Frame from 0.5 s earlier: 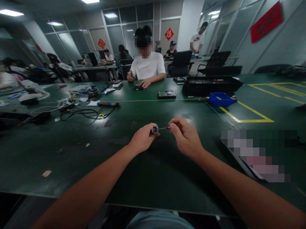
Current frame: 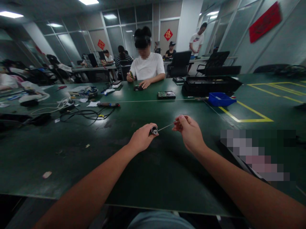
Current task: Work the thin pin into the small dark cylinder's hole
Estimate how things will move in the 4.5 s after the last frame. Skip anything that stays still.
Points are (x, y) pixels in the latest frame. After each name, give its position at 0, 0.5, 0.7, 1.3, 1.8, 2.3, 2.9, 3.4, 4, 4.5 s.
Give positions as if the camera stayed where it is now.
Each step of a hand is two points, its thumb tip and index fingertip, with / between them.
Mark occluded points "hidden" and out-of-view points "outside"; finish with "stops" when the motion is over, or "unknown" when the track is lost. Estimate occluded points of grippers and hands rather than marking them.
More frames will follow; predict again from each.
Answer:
thin metal pin tool with red handle: (173, 124) (173, 125) (172, 124) (168, 144) (167, 137) (167, 134) stops
small round end insert: (155, 132) (168, 149) (168, 149) (169, 148) (161, 139) (159, 135) stops
left hand: (157, 134)/(157, 130) (156, 134)/(156, 130) (156, 134)/(156, 130) (157, 135)/(157, 131) (157, 136)/(159, 132) (161, 139)/(163, 135) (160, 138)/(165, 133) (160, 137)/(164, 132) (155, 134)/(163, 128) (157, 136)/(162, 129)
right hand: (179, 115)/(176, 119) (176, 118)/(174, 122) (169, 126)/(166, 126) (169, 152)/(167, 150) (165, 141)/(159, 140) (163, 136)/(159, 133) (161, 135)/(162, 136) (162, 134)/(163, 135) (159, 138)/(159, 138) (162, 138)/(162, 137)

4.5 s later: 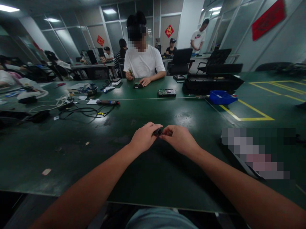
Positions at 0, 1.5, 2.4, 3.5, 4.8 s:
thin metal pin tool with red handle: (168, 132) (170, 128) (169, 123) (168, 124) (172, 127)
small round end insert: (159, 132) (159, 131) (156, 128) stops
right hand: (162, 136)/(162, 136) (165, 128)/(164, 125) (174, 120)/(172, 116) (171, 121)/(169, 119) (166, 126)/(176, 132)

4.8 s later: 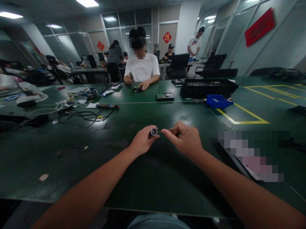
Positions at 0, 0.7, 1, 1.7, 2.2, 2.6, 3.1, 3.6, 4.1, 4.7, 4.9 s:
right hand: (164, 130)/(173, 136) (165, 132)/(164, 130) (166, 132)/(164, 130) (166, 131)/(163, 133) (174, 119)/(171, 123) (174, 120)/(171, 123) (171, 121)/(170, 124) (163, 130)/(169, 134) (167, 129)/(163, 127) (170, 122)/(168, 124) (177, 117)/(173, 122)

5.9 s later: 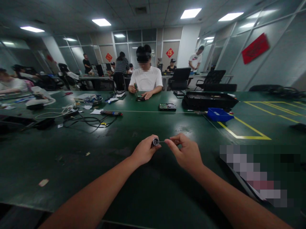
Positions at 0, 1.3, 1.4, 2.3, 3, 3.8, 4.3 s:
thin metal pin tool with red handle: (169, 141) (169, 138) (168, 140) (172, 137) (170, 138) (169, 141) (175, 137)
right hand: (167, 140)/(170, 142) (171, 135)/(172, 138) (168, 137)/(174, 143) (178, 130)/(175, 134) (174, 134)/(171, 135) (172, 137)/(169, 134) (181, 128)/(177, 132)

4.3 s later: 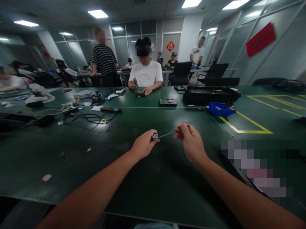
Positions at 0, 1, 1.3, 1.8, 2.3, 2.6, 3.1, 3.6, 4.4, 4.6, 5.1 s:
thin metal pin tool with red handle: (175, 132) (172, 134) (170, 135) (172, 136) (171, 135) (173, 134) (172, 135) (167, 136) stops
small round end insert: (155, 136) (156, 140) (157, 140) (158, 142) (159, 141) (162, 141) (161, 137) (161, 138) (159, 138) (160, 135) (159, 138)
left hand: (158, 140)/(157, 137) (159, 144)/(158, 140) (161, 144)/(160, 141) (160, 147)/(161, 141) (161, 146)/(161, 141) (160, 145)/(159, 141) (158, 140)/(156, 138) (158, 141)/(156, 138) (157, 140)/(156, 137) (160, 141)/(159, 138) (161, 143)/(163, 138)
right hand: (182, 123)/(177, 127) (173, 130)/(171, 131) (173, 130)/(170, 132) (172, 131)/(170, 133) (173, 129)/(171, 132) (174, 129)/(173, 131) (171, 135)/(167, 135) (163, 137)/(164, 137) (162, 138)/(160, 137) (162, 135)/(160, 134) (161, 139)/(158, 135)

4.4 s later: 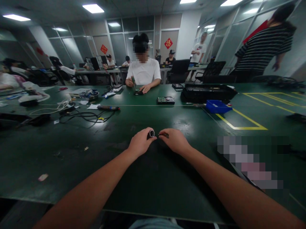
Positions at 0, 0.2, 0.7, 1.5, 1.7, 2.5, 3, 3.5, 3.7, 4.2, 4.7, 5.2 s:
thin metal pin tool with red handle: (164, 135) (166, 134) (165, 136) (168, 130) (172, 130) (168, 129) (167, 134) (167, 133) (167, 133) (170, 130) (169, 130) (168, 134)
left hand: (156, 138)/(154, 135) (158, 139)/(157, 136) (159, 141)/(162, 135) (160, 139)/(159, 135) stops
right hand: (161, 136)/(159, 135) (161, 133)/(158, 132) (159, 137)/(156, 133) (166, 131)/(162, 129) (168, 129)/(167, 132) (175, 125)/(172, 124) (166, 130)/(176, 140) (167, 134)/(166, 133) (167, 134)/(163, 135) (178, 121)/(173, 126) (175, 125)/(172, 126) (164, 133)/(172, 139)

